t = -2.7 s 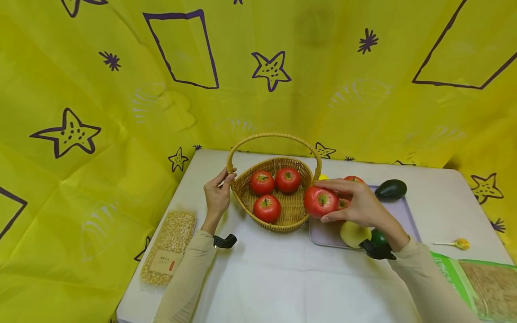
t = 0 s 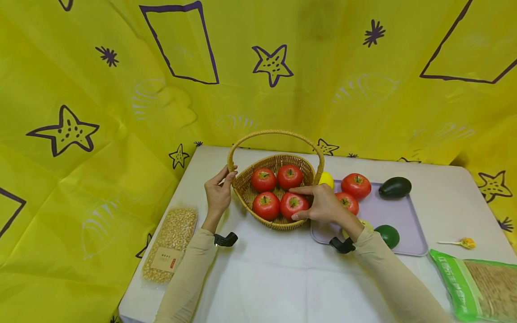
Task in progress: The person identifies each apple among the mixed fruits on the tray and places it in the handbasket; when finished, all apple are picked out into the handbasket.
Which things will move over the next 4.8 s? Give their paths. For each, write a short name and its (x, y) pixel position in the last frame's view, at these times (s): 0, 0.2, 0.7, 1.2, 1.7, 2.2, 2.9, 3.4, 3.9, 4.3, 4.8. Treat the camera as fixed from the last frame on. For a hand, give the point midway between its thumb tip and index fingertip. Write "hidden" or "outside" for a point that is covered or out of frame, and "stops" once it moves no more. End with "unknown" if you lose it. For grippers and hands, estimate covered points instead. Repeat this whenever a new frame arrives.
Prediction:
right hand: (294, 204) (293, 205) (291, 207) (292, 207) (293, 205) (296, 206) (350, 181) (363, 178) (360, 182) stops

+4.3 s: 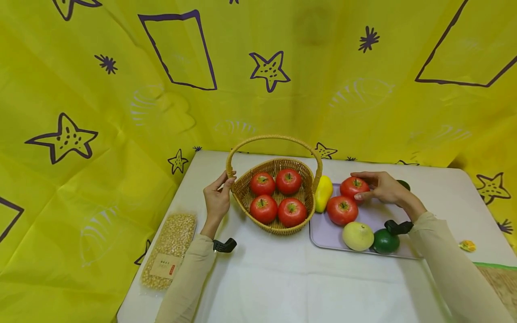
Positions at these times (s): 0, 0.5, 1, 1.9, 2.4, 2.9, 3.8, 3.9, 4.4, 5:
red apple: (355, 189) (356, 189) (359, 186) (339, 191) (323, 196) (304, 195) (269, 190) (267, 190) (256, 187) (250, 186)
right hand: (358, 187) (360, 186) (365, 182) (344, 188) (329, 192) (310, 192) (273, 188) (271, 187) (259, 183) (252, 181)

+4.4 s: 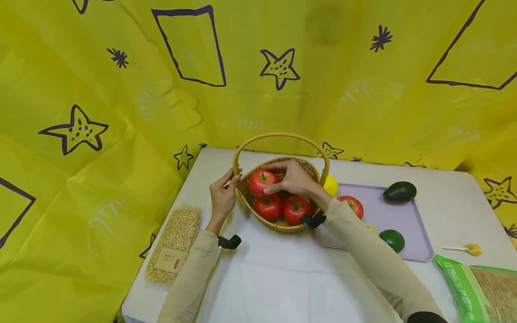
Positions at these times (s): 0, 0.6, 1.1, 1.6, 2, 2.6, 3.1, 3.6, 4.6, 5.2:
right hand: (266, 181) (259, 179) (254, 182) (255, 182) (255, 184) (254, 185) (270, 185) (310, 194) (352, 201) (352, 205)

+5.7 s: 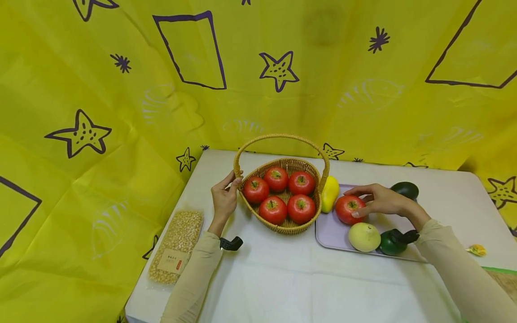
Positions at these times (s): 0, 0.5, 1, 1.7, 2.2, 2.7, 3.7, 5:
red apple: (350, 209) (353, 206) (355, 197) (332, 195) (328, 195) (303, 198) (285, 187) (284, 187)
right hand: (354, 205) (354, 205) (356, 195) (337, 193) (332, 191) (308, 195) (287, 183) (288, 180)

